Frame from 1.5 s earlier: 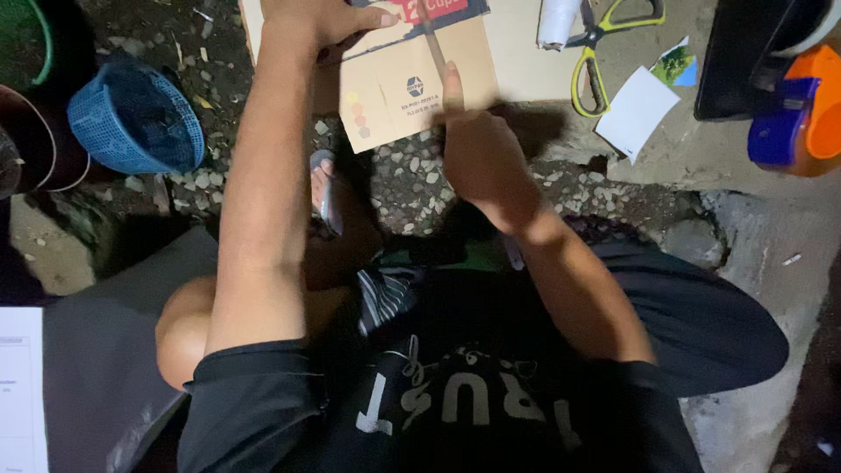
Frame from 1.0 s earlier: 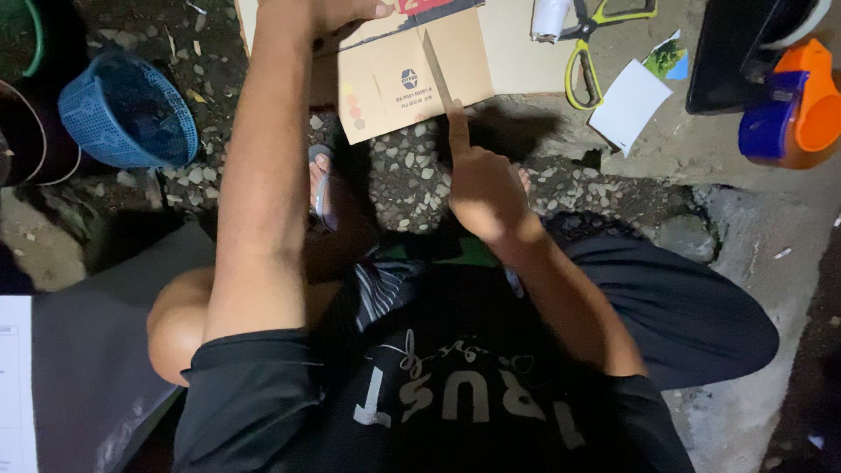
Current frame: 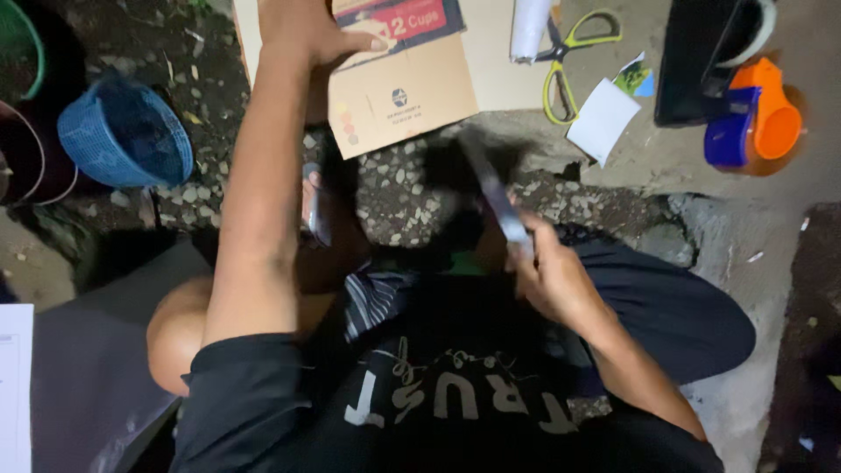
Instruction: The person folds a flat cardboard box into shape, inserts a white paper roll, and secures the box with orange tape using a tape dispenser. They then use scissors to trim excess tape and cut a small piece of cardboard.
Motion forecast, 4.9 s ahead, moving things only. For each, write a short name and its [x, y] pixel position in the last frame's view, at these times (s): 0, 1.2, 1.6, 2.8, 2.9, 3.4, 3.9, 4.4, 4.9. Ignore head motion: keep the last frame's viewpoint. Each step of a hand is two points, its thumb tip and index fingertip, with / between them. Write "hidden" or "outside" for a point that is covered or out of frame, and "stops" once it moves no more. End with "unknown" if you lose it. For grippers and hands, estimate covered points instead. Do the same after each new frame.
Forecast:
printed cardboard sheet: [384, 33] outside outside [487, 15] [492, 20] [493, 32] [472, 38] [461, 26] [456, 47]
knife with metal blade: [497, 197] hidden outside outside outside outside outside outside hidden
left hand: [374, 50]/outside outside outside [414, 51]/[419, 10] [423, 56]/[429, 18] [409, 67]/[453, 22] [413, 101]/[424, 18] [425, 99]/[415, 23] [420, 69]/outside

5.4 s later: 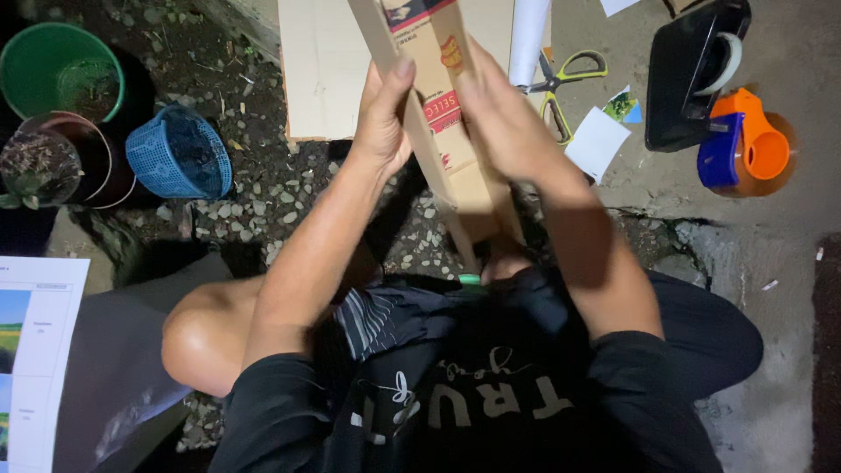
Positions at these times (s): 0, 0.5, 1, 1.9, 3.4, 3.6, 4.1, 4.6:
printed cardboard sheet: [431, 72] [403, 55] [405, 110] [406, 104] [395, 59] [390, 25] [431, 59] [483, 45]
left hand: [405, 63]/[421, 28] [424, 73]/[416, 41] [346, 32]/[401, 19] [384, 38]/[387, 27] [408, 72]/[385, 28] [460, 106]/[433, 40] [465, 137]/[469, 85] [493, 117]/[464, 48]
right hand: [467, 80]/[457, 29] [413, 135]/[429, 55] [512, 77]/[476, 52] [440, 160]/[434, 101] [441, 183]/[443, 126] [445, 161]/[472, 99] [460, 184]/[475, 129] [515, 156]/[492, 152]

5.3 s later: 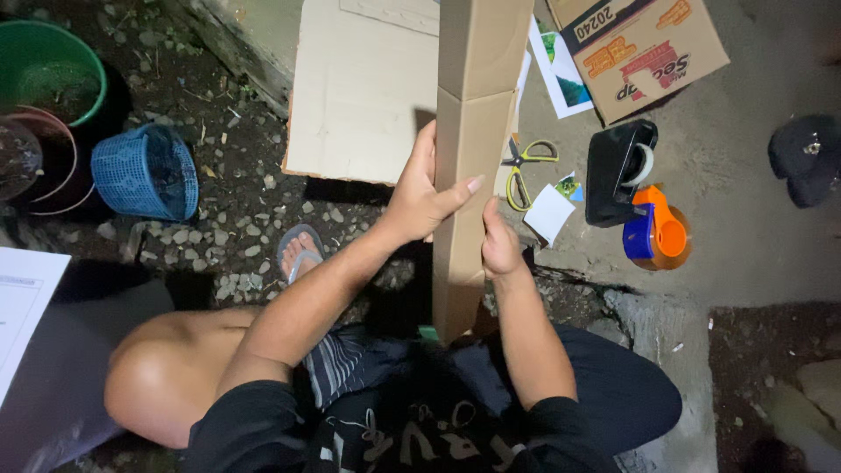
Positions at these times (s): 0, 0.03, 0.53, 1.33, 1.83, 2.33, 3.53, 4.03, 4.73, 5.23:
printed cardboard sheet: [473, 131] [473, 130] [455, 132] [425, 167] [358, 171] [383, 154] [388, 195] [330, 168] [353, 181] [339, 187]
white paper roll: [523, 76] [523, 76] [523, 76] [523, 76] hidden hidden [407, 164] [385, 142] [378, 167] [378, 167]
left hand: [476, 180]/[454, 115] [473, 178]/[455, 116] [467, 192]/[468, 157] [374, 165]/[424, 157] [278, 134]/[324, 122] [323, 107]/[371, 107] [298, 137]/[352, 119] [240, 102]/[312, 78] [247, 105]/[329, 87] [281, 118]/[360, 108]
right hand: [493, 199]/[458, 191] [493, 198]/[460, 190] [469, 220]/[456, 200] [461, 214]/[452, 193] unknown

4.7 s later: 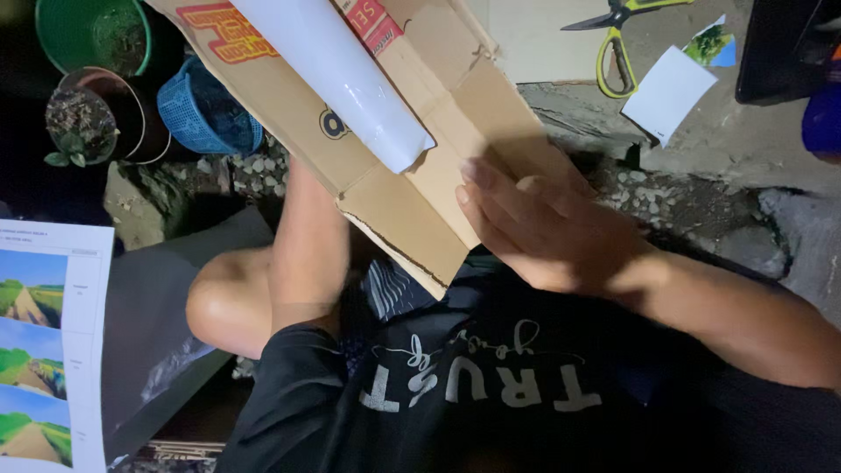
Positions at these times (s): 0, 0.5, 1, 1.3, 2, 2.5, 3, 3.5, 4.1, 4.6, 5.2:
printed cardboard sheet: [361, 85] [342, 98] [364, 46] [379, 24] [384, 86] [346, 82] [360, 78] [361, 62] [377, 0] [416, 15] [429, 3]
white paper roll: [339, 66] [339, 66] [368, 27] [352, 19] [351, 58] [351, 58] [351, 58] [351, 58] [351, 58] [351, 58] [391, 5]
left hand: [201, 8]/outside [246, 16]/outside [342, 61]/[429, 9] [338, 82]/[415, 22] [271, 77]/outside [259, 60]/outside [296, 37]/outside [328, 49]/outside [418, 54]/outside [427, 30]/outside [431, 49]/[431, 4]
right hand: [490, 215]/[470, 189] [474, 230]/[468, 181] [479, 158]/[489, 98] [469, 154]/[478, 92] [569, 142]/[570, 91] [455, 192]/[471, 107] [466, 170]/[455, 111] [451, 174]/[428, 74] [471, 161]/[454, 94] [486, 143]/[480, 64] [475, 120]/[459, 65]

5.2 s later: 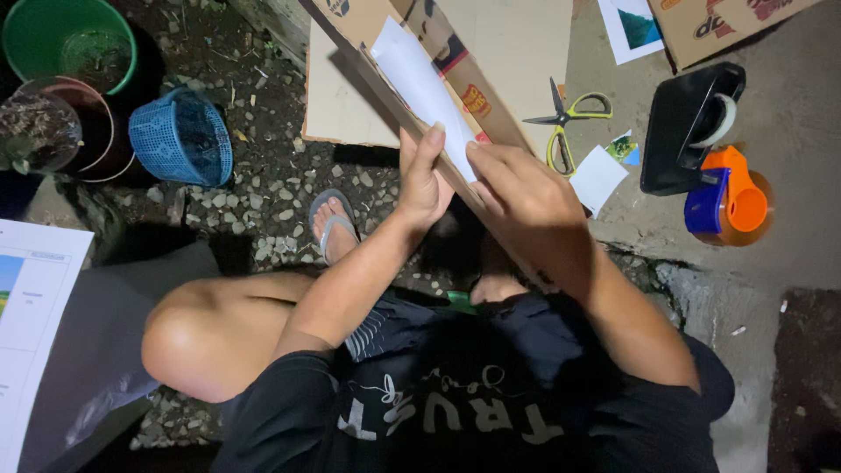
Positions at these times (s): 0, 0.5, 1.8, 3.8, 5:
printed cardboard sheet: [447, 99] [457, 79] [448, 58] [450, 83] [450, 83]
white paper roll: [423, 95] [434, 72] [445, 53] [454, 75] [454, 75]
orange and blue tape dispenser: [727, 200] [727, 200] [727, 200] [713, 229] [577, 248]
left hand: [433, 129]/[429, 97] [417, 58]/[433, 56] [402, 59]/[399, 28] [542, 293]/[526, 285] [517, 212]/[522, 212]
right hand: [475, 186]/[472, 145] [491, 111]/[501, 91] [436, 95]/[459, 64] [673, 207]/[696, 206] [585, 299]/[607, 220]

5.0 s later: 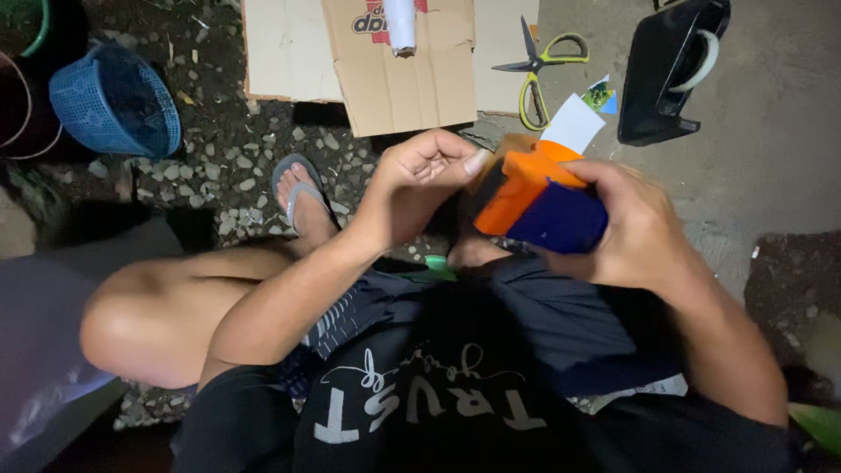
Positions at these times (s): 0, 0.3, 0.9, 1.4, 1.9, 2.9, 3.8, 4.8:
orange and blue tape dispenser: [536, 197] [525, 171] [480, 45] [550, 53] [591, 11] [709, 153] stops
strip of orange tape: hidden hidden [396, 32] [429, 10] [578, 136] [557, 106] [459, 31] [382, 28]
left hand: [473, 161]/[479, 161] [461, 142]/[460, 136] [365, 21]/[362, 25] outside [505, 161]/[530, 138] [503, 80]/[516, 72] outside [366, 34]/[356, 30]
right hand: [546, 250]/[568, 165] [536, 220]/[549, 142] [497, 96]/[499, 21] [551, 89]/[590, 28] [566, 42]/[621, 20] [682, 138]/[743, 148] [521, 53]/[538, 61] unknown

